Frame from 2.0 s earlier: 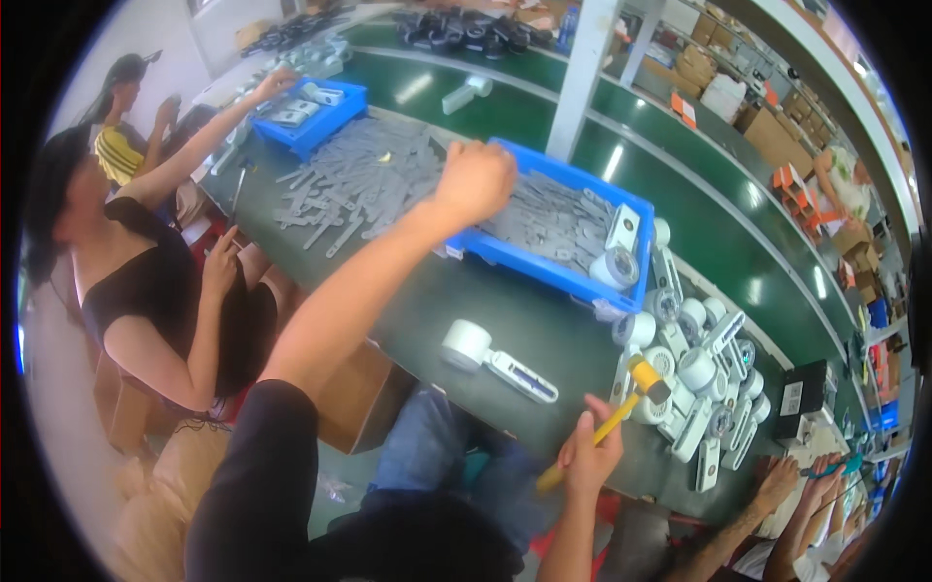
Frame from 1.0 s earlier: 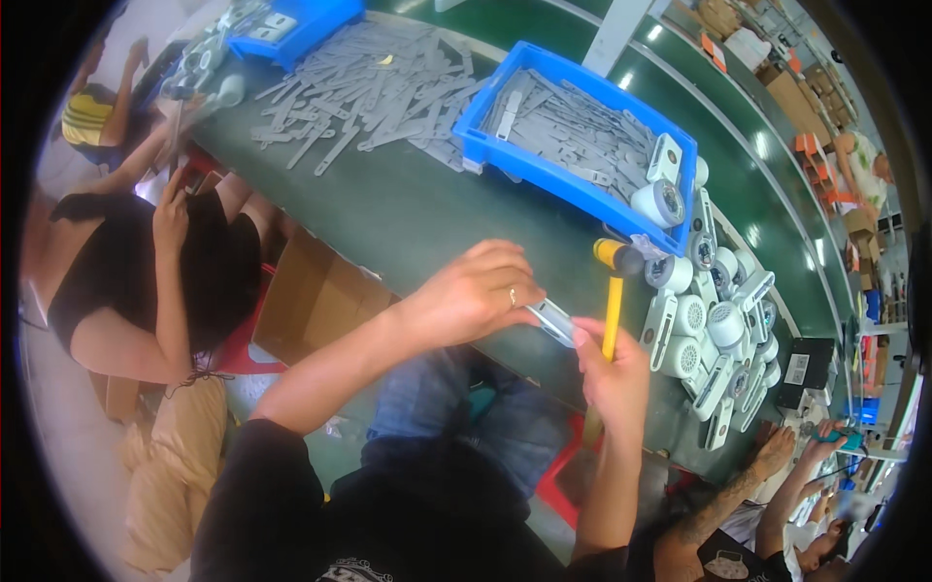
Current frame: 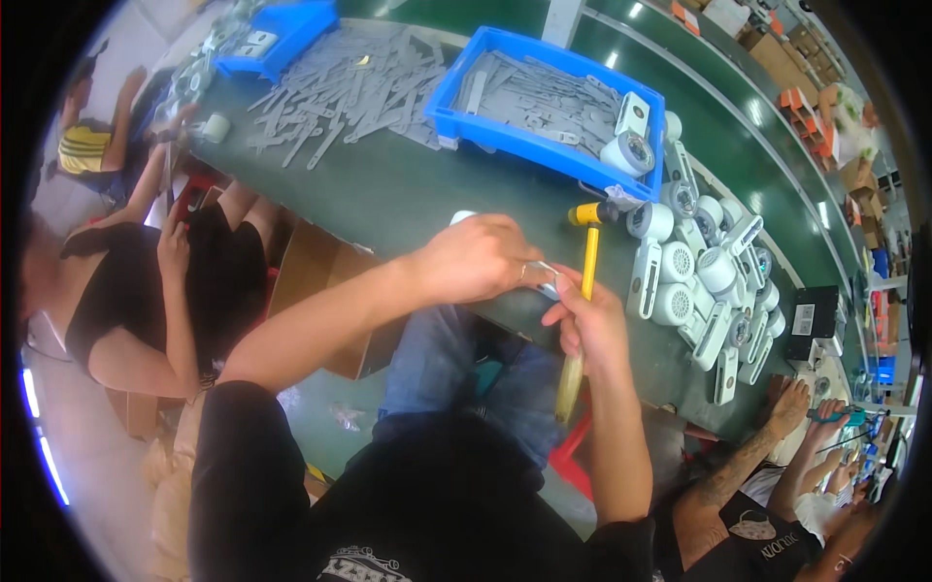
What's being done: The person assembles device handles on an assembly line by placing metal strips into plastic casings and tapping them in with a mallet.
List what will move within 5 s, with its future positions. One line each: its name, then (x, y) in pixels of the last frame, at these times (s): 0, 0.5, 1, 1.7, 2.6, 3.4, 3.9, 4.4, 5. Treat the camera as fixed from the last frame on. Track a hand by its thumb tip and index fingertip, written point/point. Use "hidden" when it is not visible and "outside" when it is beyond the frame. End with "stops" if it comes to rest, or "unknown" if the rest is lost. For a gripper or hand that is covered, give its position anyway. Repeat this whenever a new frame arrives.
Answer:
yellow mallet: (587, 279) (582, 334) (605, 340) (670, 365) (556, 298) (636, 317) (554, 306) (533, 295) (604, 282)
white handheld fan: (524, 269) (524, 265) (524, 266) (577, 243) (564, 255) (570, 257) (569, 257) (567, 250) hidden
grey strip: (548, 281) (549, 279) (552, 280) (545, 262) (528, 253) (538, 256) (523, 256) (534, 254) hidden
left hand: (527, 285)/(540, 274) (527, 286)/(543, 275) (527, 287)/(542, 277) (531, 273)/(557, 259) (515, 266)/(484, 165) (515, 274)/(526, 253) (513, 274)/(489, 173) (511, 274)/(479, 177) (427, 239)/(418, 203)
right hand: (563, 275)/(552, 267) (584, 358)/(596, 315) (590, 365)/(605, 320) (628, 383)/(655, 340) (540, 341)/(550, 287) (590, 355)/(618, 313) (550, 355)/(576, 305) (533, 344)/(551, 298) (567, 305)/(576, 286)

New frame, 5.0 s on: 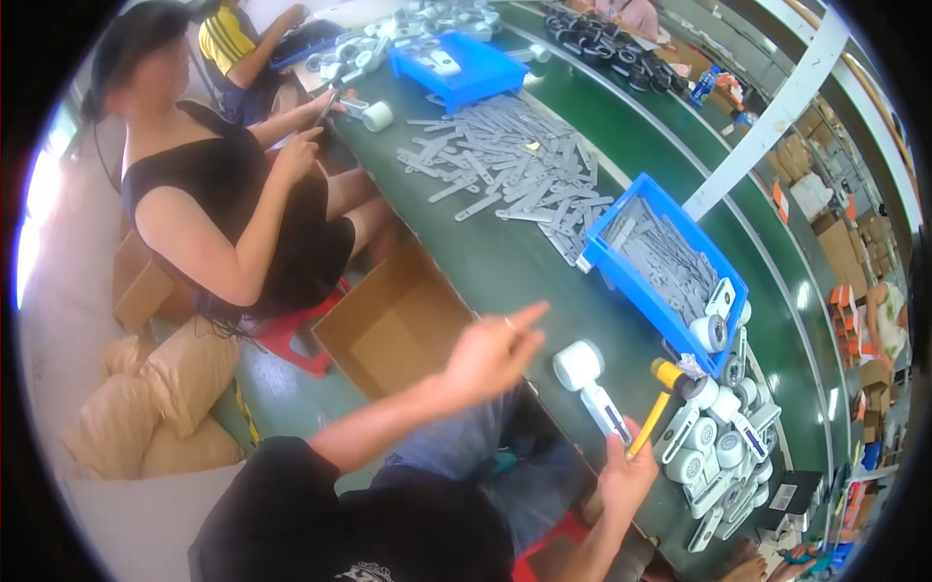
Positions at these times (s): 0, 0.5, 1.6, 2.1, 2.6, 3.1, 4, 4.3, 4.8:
yellow mallet: (648, 425) (641, 431) (639, 435) (641, 433) (657, 474) (685, 465) (667, 443) (650, 423) (634, 415)
grey strip: hidden hidden hidden hidden (597, 397) (639, 438) (619, 421) (607, 416) (593, 413)
left hand: (537, 337)/(542, 304) (494, 229)/(495, 220) (506, 245)/(508, 227) (521, 214)/(515, 207) (567, 377)/(576, 364) (589, 432)/(624, 400) (581, 413)/(615, 384) (587, 410)/(613, 388) (575, 408)/(591, 393)
right hand: (613, 434)/(624, 421) (602, 443)/(624, 418) (602, 446)/(615, 424) (603, 445)/(617, 424) (620, 467)/(632, 445) (650, 461)/(645, 452) (634, 442)/(633, 430) (618, 432)/(618, 421) (613, 423)/(601, 413)

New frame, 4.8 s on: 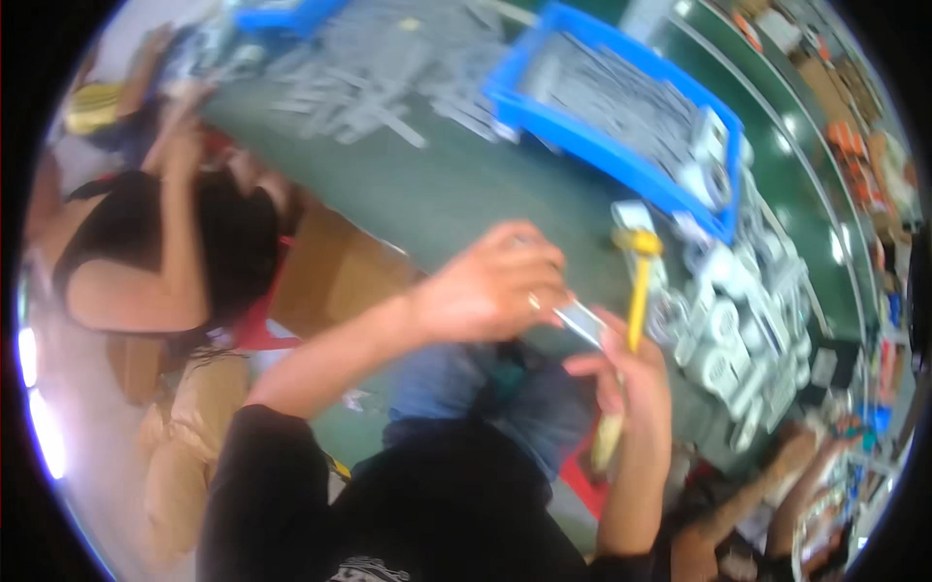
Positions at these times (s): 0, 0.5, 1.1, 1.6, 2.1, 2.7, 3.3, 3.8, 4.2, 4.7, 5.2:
yellow mallet: (636, 313) (640, 312) (652, 377) (639, 399) (660, 388) (622, 348) (601, 329) (551, 315) (659, 334) (639, 355) (600, 332)
white handheld fan: (565, 311) (558, 312) (560, 306) (563, 306) (567, 303) (571, 268) (562, 267) (563, 269) (575, 268) stops
grey strip: (581, 322) (575, 318) (590, 326) (592, 327) (589, 334) (543, 259) (543, 264) (547, 267) (557, 262) (541, 264) (540, 260)
left hand: (555, 323)/(569, 301) (546, 318)/(556, 296) (572, 331)/(583, 322) (573, 332)/(584, 323) (570, 318)/(591, 317) (516, 278)/(515, 181) (516, 279)/(506, 164) (519, 279)/(515, 172) (517, 284)/(536, 264) (508, 285)/(530, 247) (506, 280)/(519, 211)
right hand: (610, 329)/(596, 315) (606, 321)/(591, 308) (637, 412)/(651, 369) (611, 437)/(640, 391) (635, 432)/(660, 389) (603, 407)/(626, 350) (569, 381)/(593, 318) (559, 378)/(576, 320) (609, 377)/(640, 326) (593, 401)/(628, 343) (582, 384)/(612, 328)

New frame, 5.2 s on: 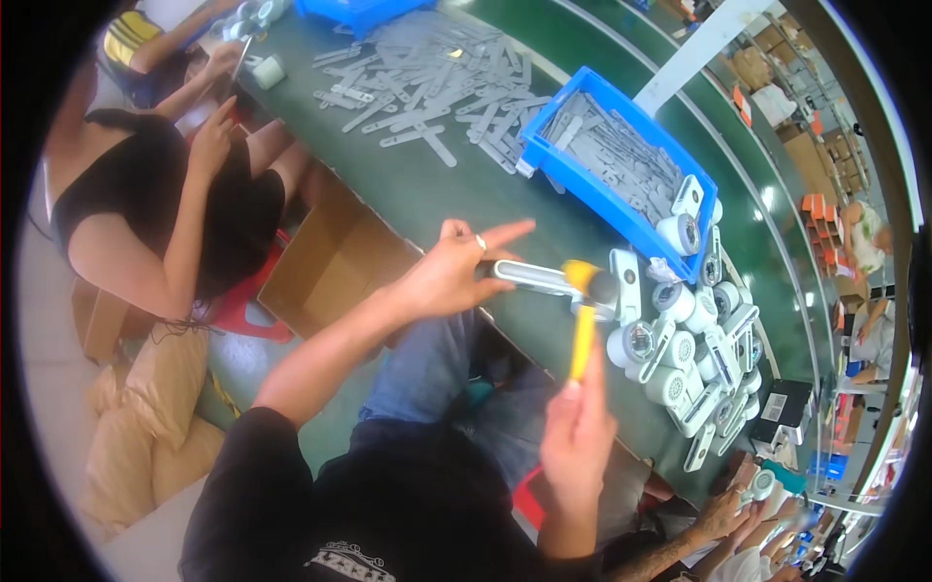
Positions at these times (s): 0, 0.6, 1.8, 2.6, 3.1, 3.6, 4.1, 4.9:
yellow mallet: (582, 339) (587, 355) (620, 400) (636, 421) (648, 437) (630, 427) (703, 441) (713, 487)
white handheld fan: (565, 284) (536, 41) (563, 16) stops
grey strip: (533, 276) (516, 39) hidden hidden hidden hidden hidden hidden
bunch of white handheld fans: hidden hidden (712, 339) outside outside hidden hidden hidden
bunch of white handheld fans: hidden hidden (683, 375) (683, 375) (683, 375) (683, 375) (683, 375) (778, 302)
white handheld fan: hidden hidden (708, 397) (708, 397) (708, 397) (708, 397) (708, 397) (733, 431)
left hand: (500, 290)/(522, 232) (507, 50)/(499, 32) (693, 324)/(712, 330) (546, 9)/outside outside outside (637, 399)/(686, 375) (735, 323)/(795, 240)
right hand: (565, 382)/(592, 337) (566, 375)/(584, 349) (601, 415)/(601, 400) (608, 419)/(604, 412) (602, 442)/(603, 433) (606, 419)/(600, 412) (673, 425)/(694, 428) (696, 472)/(702, 461)

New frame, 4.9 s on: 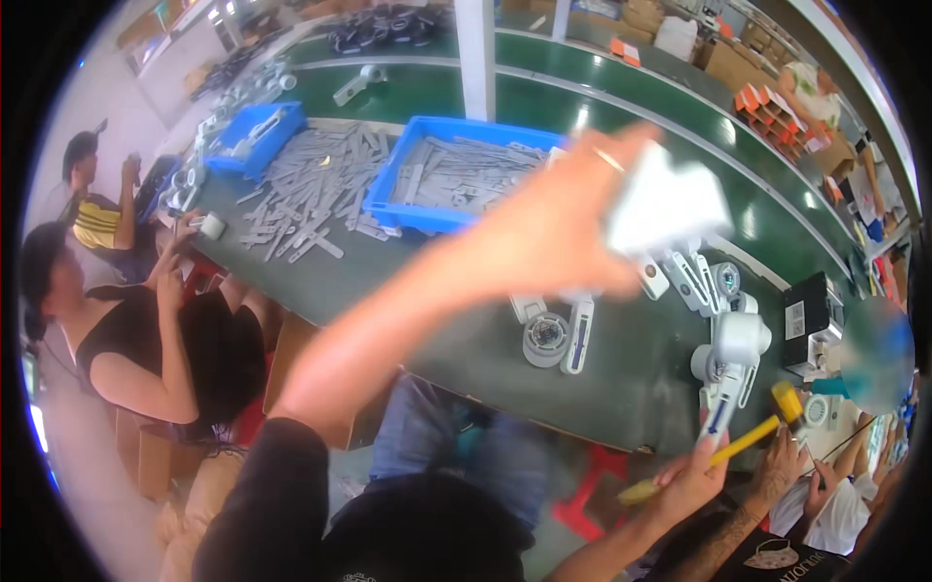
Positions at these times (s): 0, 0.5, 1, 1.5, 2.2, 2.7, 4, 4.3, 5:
yellow mallet: (740, 442) (686, 372) (547, 160) (720, 417) (717, 503) (686, 431) (543, 345) (603, 334) (555, 361)
bunch of white handheld fans: (663, 204) (465, 166) (458, 164) (446, 172) stops
white handheld fan: (731, 371) (645, 317) (515, 144) (538, 153) (538, 153) (538, 153) hidden hidden hidden
bunch of white handheld fans: hidden hidden (659, 252) (682, 260) (788, 307) (494, 141) (473, 165) stops
white handheld fan: (709, 388) (709, 388) (709, 388) (700, 385) (691, 459) (639, 391) (442, 327) (447, 335) (471, 339)
left hand: (618, 258)/(634, 126) (462, 183)/(501, 116) (449, 151)/(463, 111) (694, 301)/(724, 298) (772, 321)/(795, 296) (482, 154)/(508, 139) (424, 338)/(432, 316) (434, 348)/(441, 318) (329, 246)/(327, 240)
right hand: (707, 436)/(715, 418) (636, 376)/(649, 359) (528, 193)/(542, 192) (686, 438)/(710, 427) (675, 502)/(700, 487) (632, 446)/(658, 420) (516, 363)/(532, 342) (584, 365)/(609, 332) (526, 374)/(529, 353)

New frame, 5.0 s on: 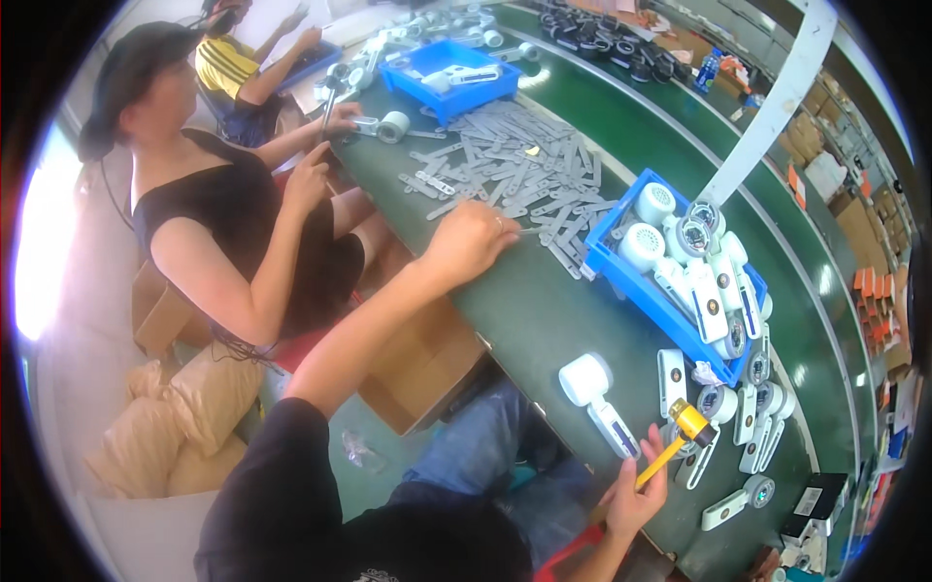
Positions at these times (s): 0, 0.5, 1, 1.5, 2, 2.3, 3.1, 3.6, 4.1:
yellow mallet: (658, 461) (665, 463) (669, 466) (671, 462) (670, 463) (673, 460) (668, 462) (671, 456) (677, 454)
grey strip: (521, 231) (522, 297) stops
grey strip: hidden (490, 234) (509, 291) stops
grey strip: hidden hidden hidden (459, 228) (458, 227) (457, 228) (495, 226) hidden hidden
left hand: (509, 244)/(509, 236) (486, 232)/(485, 216) (493, 210)/(500, 198) (447, 226)/(449, 214) (429, 233)/(426, 214) (433, 230)/(429, 209) (466, 223)/(463, 209) (513, 204)/(514, 187) (531, 207)/(537, 197)

